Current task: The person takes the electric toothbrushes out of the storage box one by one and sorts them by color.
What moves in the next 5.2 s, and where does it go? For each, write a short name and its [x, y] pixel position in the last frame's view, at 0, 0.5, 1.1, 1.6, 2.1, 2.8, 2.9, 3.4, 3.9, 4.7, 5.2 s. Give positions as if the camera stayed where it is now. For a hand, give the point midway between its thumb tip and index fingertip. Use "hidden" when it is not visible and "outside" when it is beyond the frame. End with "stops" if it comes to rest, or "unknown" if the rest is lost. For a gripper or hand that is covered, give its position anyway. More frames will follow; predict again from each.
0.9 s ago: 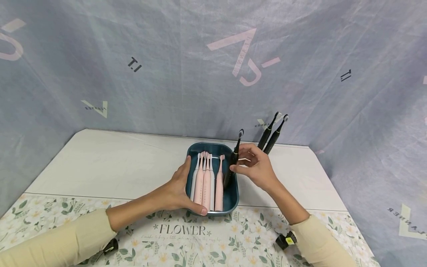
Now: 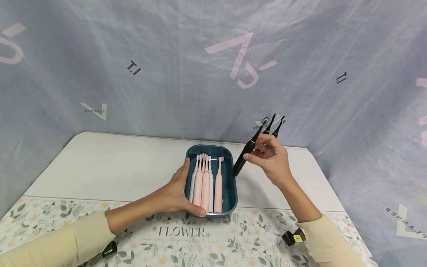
black electric toothbrush: [248, 148] [259, 145] [269, 145] stops
right hand: [251, 150] [261, 146] [270, 145] [271, 145] [270, 143] [271, 142] [270, 143] [272, 145] [273, 151] [259, 158] [246, 160]

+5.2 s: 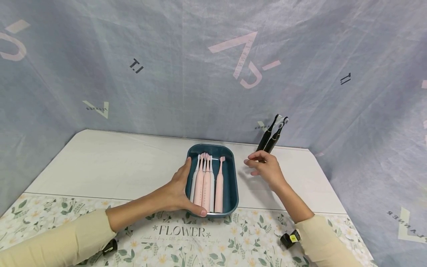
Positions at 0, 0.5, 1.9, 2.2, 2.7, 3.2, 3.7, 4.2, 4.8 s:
pink electric toothbrush: [220, 185] [220, 185] [220, 185] [221, 186] [220, 185] [222, 185] [221, 184] [221, 182] [226, 175]
right hand: [247, 160] [237, 162] [219, 177] [218, 178] [219, 179] [219, 179] [219, 178] [219, 177] [224, 169]

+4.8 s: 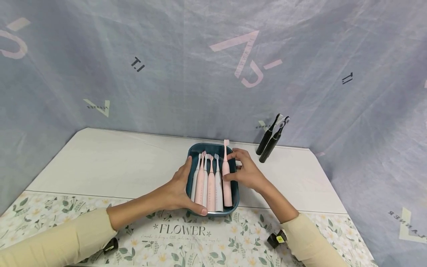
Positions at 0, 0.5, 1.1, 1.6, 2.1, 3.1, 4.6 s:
pink electric toothbrush: [226, 174] [228, 169] [229, 167] [233, 162] [242, 157] [271, 149] [294, 142]
right hand: [225, 169] [227, 164] [229, 163] [235, 161] [244, 157] [273, 150] [296, 140]

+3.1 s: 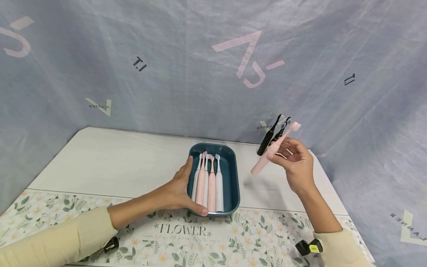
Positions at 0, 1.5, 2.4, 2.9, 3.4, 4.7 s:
pink electric toothbrush: [273, 150] [295, 142] stops
right hand: [275, 150] [298, 141] [294, 141] [294, 140] [294, 141] [293, 153]

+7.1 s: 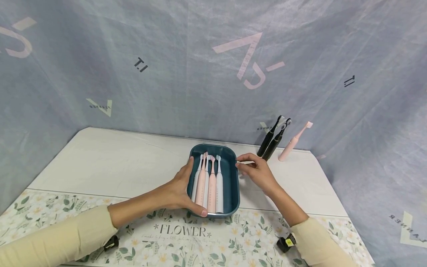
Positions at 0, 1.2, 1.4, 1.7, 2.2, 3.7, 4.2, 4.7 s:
pink electric toothbrush: [212, 185] [212, 185] [212, 185] [212, 185] [217, 185] [219, 178] stops
right hand: [237, 162] [216, 174] [215, 176] [214, 178] [216, 179] [220, 171] stops

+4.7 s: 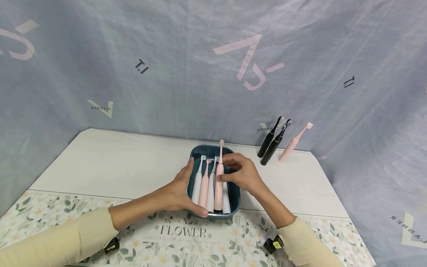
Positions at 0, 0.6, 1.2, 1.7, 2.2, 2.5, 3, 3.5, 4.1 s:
pink electric toothbrush: [220, 176] [219, 176] [221, 175] [224, 174] [229, 167] [235, 161] [247, 153] [257, 148] [267, 147]
right hand: [219, 169] [219, 170] [221, 171] [226, 170] [231, 165] [237, 159] [249, 152] [259, 147] [267, 146]

